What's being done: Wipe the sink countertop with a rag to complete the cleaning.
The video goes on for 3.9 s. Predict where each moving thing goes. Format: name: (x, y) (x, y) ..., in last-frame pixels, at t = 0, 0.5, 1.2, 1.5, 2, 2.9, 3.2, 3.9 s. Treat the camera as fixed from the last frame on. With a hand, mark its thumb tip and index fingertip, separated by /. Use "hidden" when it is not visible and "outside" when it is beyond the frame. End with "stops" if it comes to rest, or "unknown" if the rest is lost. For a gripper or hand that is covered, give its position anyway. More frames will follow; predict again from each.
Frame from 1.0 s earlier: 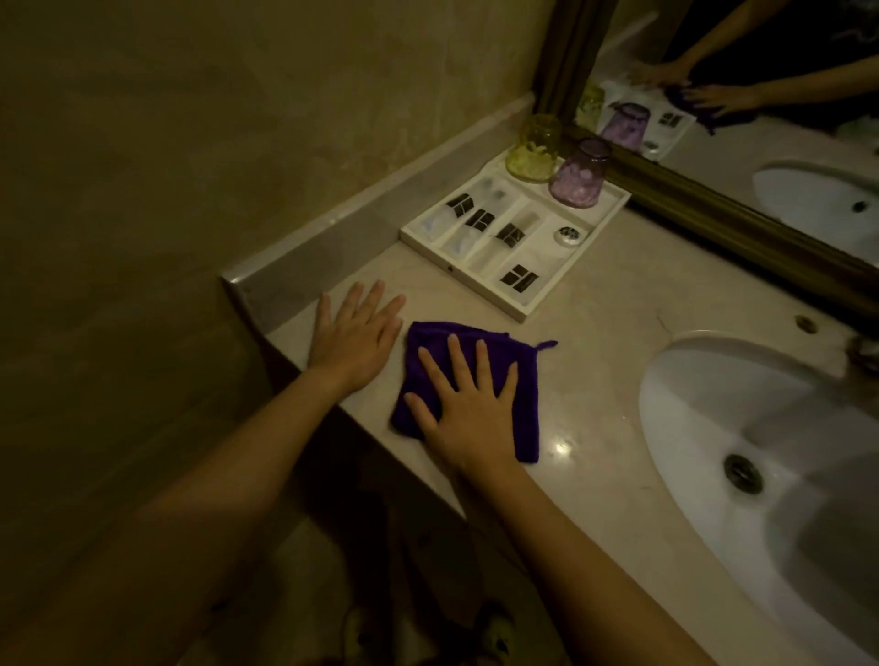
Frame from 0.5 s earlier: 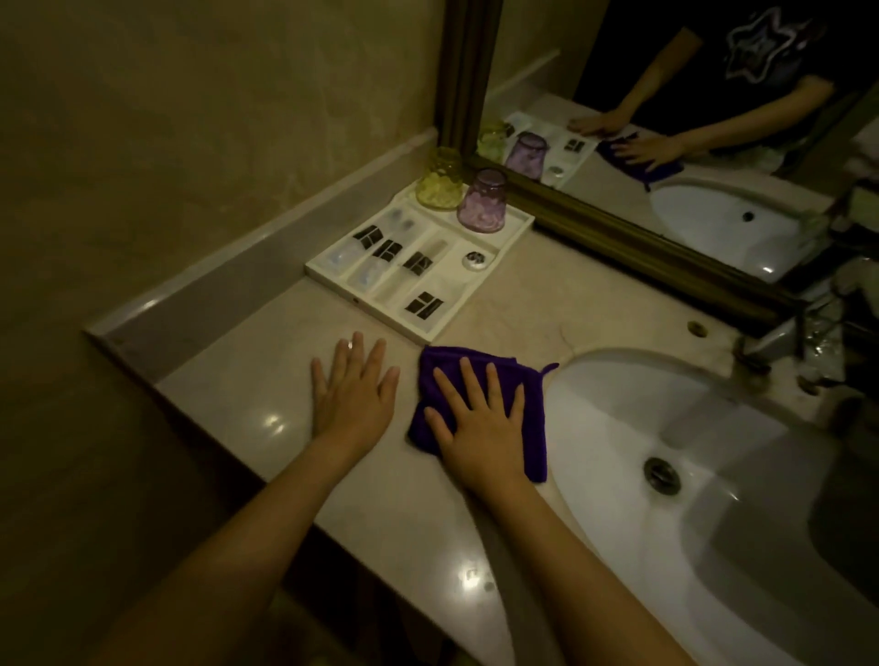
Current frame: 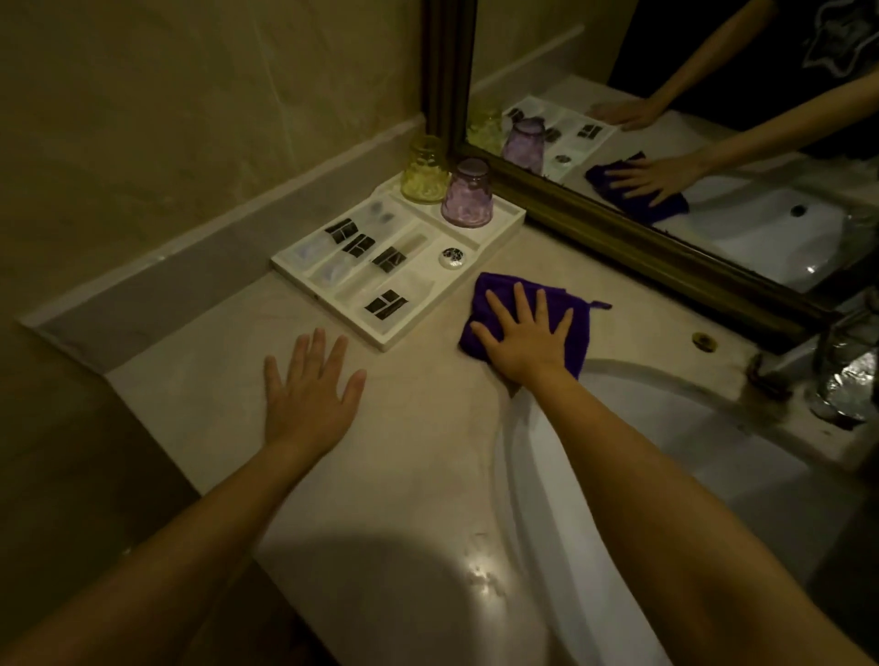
purple cleaning rag: (529, 324) (498, 325) (427, 529) (487, 354) (458, 388) (385, 515) (386, 549) outside
left hand: (358, 370)/(337, 332) (358, 371)/(338, 333) (356, 372)/(337, 332) (356, 371)/(337, 333) (358, 371)/(340, 333) (360, 540)/(386, 467) (376, 537)/(380, 511) outside
right hand: (475, 324)/(491, 289) (449, 332)/(456, 292) (365, 554)/(364, 482) (444, 359)/(452, 321) (409, 396)/(423, 350) (381, 529)/(398, 470) (401, 535)/(408, 507) outside

